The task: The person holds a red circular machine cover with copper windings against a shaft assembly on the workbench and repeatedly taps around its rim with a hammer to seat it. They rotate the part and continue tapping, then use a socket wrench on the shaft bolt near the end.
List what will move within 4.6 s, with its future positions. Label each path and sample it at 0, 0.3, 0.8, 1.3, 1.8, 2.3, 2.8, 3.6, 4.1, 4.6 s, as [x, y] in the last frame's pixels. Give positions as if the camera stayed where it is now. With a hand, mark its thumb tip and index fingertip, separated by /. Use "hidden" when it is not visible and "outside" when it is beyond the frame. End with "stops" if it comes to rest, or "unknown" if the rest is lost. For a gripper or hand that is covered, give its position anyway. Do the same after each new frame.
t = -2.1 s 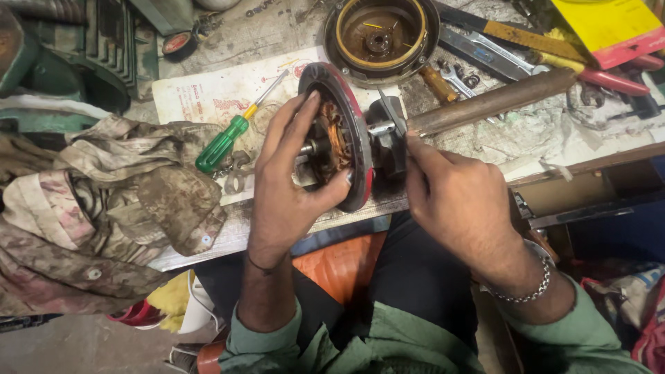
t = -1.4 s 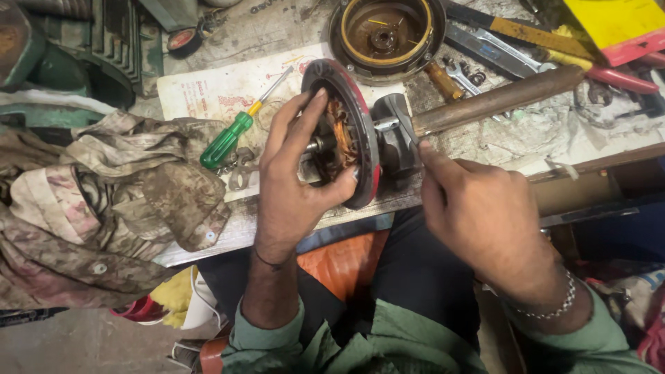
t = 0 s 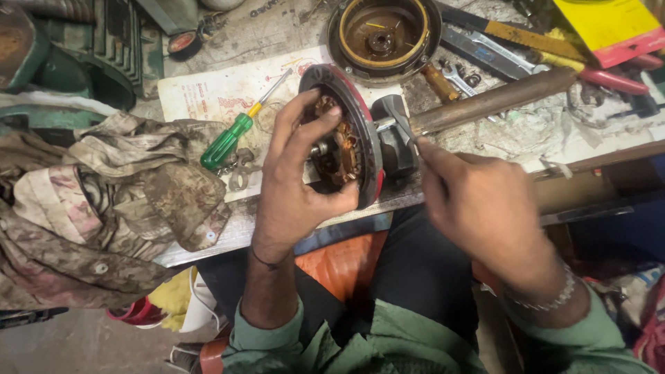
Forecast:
red round motor cover with copper windings: [342, 136] [334, 170] [321, 159] [313, 136] [314, 154] [322, 163] [321, 164] [317, 167] [320, 171] [323, 172]
thin metal file with black and yellow handle: [412, 139] [388, 179] [378, 173] [366, 142] [367, 158] [370, 163] [366, 163] [357, 171] [370, 182] [371, 186]
left hand: [358, 182]/[338, 113] [350, 206]/[331, 148] [333, 198]/[310, 135] [328, 176]/[305, 113] [331, 196]/[313, 140] [335, 210]/[328, 159] [336, 209]/[323, 153] [333, 205]/[309, 143] [333, 214]/[321, 158] [333, 218]/[328, 171]
right hand: [422, 166]/[422, 143] [408, 185]/[406, 163] [393, 187]/[389, 162] [391, 166]/[386, 142] [399, 178]/[395, 157] [401, 185]/[399, 162] [400, 184]/[396, 161] [392, 185]/[389, 162] [399, 196]/[395, 170] [395, 190]/[393, 167]

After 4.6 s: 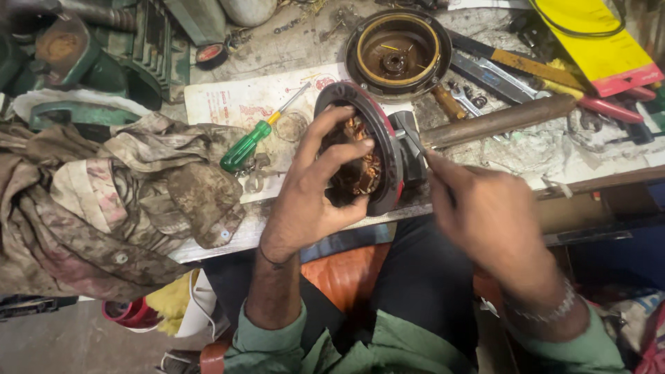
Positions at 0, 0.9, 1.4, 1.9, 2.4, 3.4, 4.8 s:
red round motor cover with copper windings: [359, 148] [358, 140] [357, 138] [355, 135] [356, 133] [359, 128] [362, 129]
thin metal file with black and yellow handle: [422, 151] [409, 134] [430, 133] [415, 136] [457, 109] [442, 108] [442, 108]
left hand: [363, 198]/[367, 144] [359, 193]/[366, 145] [360, 189]/[366, 139] [363, 182]/[358, 119] [366, 180]/[354, 110] [370, 176]/[357, 103] [373, 178]/[360, 108]
right hand: [429, 175]/[428, 152] [427, 172]/[423, 147] [444, 165]/[442, 147] [428, 168]/[426, 143] [487, 140]/[491, 127] [390, 18]/[390, 3] outside

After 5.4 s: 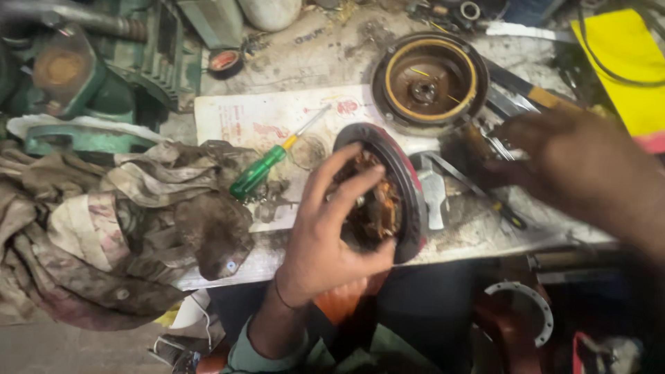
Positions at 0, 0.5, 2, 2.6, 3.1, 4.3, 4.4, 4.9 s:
thin metal file with black and yellow handle: [476, 189] [479, 199] [427, 202] [433, 199] [434, 198] [430, 205] [434, 192] [435, 193]
left hand: [387, 244]/[379, 172] [382, 235]/[373, 163] [374, 231]/[365, 160] [376, 230]/[364, 158] [377, 225]/[361, 158] [379, 232]/[380, 180] [383, 228]/[379, 180] [386, 235]/[361, 152]
right hand: [496, 167]/[498, 138] [473, 209]/[474, 181] [427, 237]/[430, 187] [430, 230]/[431, 185] [430, 232]/[433, 190] [437, 242]/[437, 198] [438, 238]/[438, 195] [440, 231]/[440, 193]

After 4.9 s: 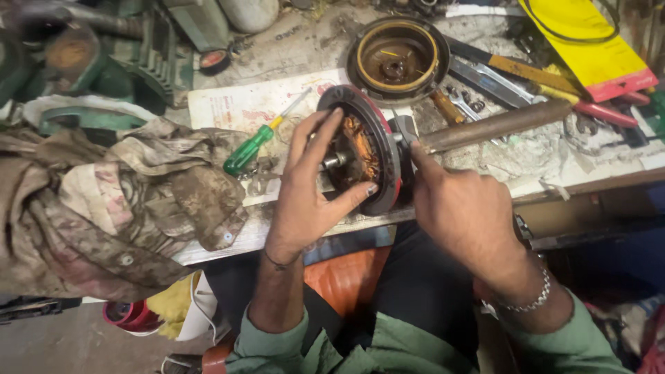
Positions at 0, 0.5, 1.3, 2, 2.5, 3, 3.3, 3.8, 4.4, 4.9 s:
thin metal file with black and yellow handle: [409, 141] [407, 142] [404, 144] [399, 156] [400, 159] [400, 159] [404, 150] [398, 148] [395, 141] [392, 138]
left hand: [372, 192]/[339, 111] [371, 192]/[338, 112] [368, 191]/[332, 113] [367, 190]/[332, 113] [367, 190]/[332, 112] [367, 194]/[336, 115] [366, 197]/[341, 118] [367, 179]/[327, 110] stops
right hand: [424, 188]/[420, 154] [421, 189]/[415, 154] [418, 189]/[413, 155] [414, 189]/[408, 153] [417, 199]/[410, 161] [419, 197]/[411, 159] [414, 190]/[409, 149] [411, 197]/[405, 150] stops

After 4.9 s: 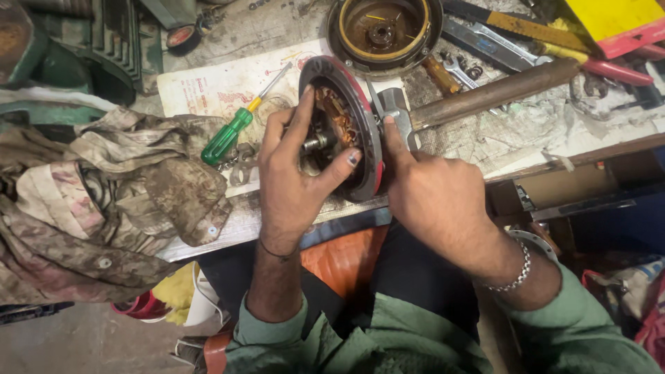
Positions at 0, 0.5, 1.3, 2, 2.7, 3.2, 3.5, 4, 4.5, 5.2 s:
thin metal file with black and yellow handle: [384, 115] [389, 122] [401, 124] [390, 124] [389, 130] [400, 122] [398, 135] [392, 130] [389, 136] [398, 119]
left hand: [358, 158]/[311, 90] [356, 155]/[307, 89] [361, 180]/[321, 94] [356, 168]/[315, 88] [359, 170]/[316, 89] [367, 178]/[324, 92] [366, 179]/[327, 95] [355, 158]/[314, 82] [355, 155]/[313, 81] [356, 164]/[274, 83]
right hand: [407, 182]/[396, 125] [406, 181]/[399, 126] [411, 183]/[405, 127] [407, 184]/[401, 128] [408, 185]/[396, 132] [418, 181]/[406, 127] [415, 179]/[400, 120] [407, 181]/[400, 126] [403, 183]/[396, 127] [408, 171]/[410, 128]

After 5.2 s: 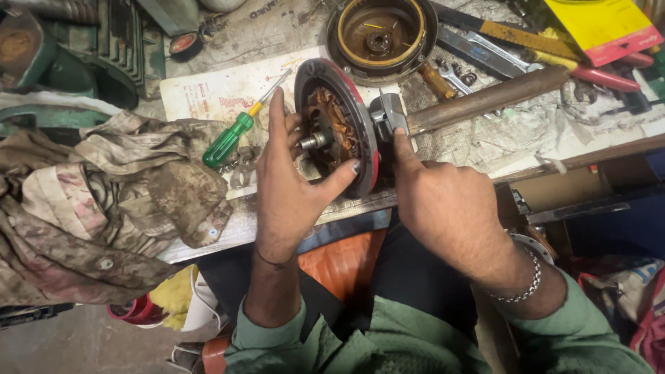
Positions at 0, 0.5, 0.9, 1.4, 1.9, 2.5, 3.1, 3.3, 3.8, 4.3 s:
red round motor cover with copper windings: [337, 128] [345, 132] [341, 128] [341, 130] [342, 131] [348, 140] [346, 137] [347, 136] [350, 139] [345, 134]
thin metal file with black and yellow handle: [395, 125] [397, 125] [393, 125] [396, 117] [396, 118] [392, 143] [402, 117] [406, 123] [402, 119] [400, 118]
left hand: [355, 168]/[275, 89] [360, 182]/[316, 113] [349, 178]/[322, 100] [363, 167]/[311, 94] [366, 168]/[318, 96] [361, 184]/[326, 103] [363, 185]/[329, 103] [363, 185]/[329, 104] [362, 188]/[334, 100] [359, 174]/[315, 98]
right hand: [405, 175]/[406, 133] [415, 183]/[408, 131] [409, 179]/[405, 132] [415, 171]/[406, 124] [416, 177]/[408, 127] [417, 189]/[409, 140] [420, 180]/[414, 130] [412, 165]/[404, 118] [423, 173]/[415, 124] [417, 170]/[411, 121]

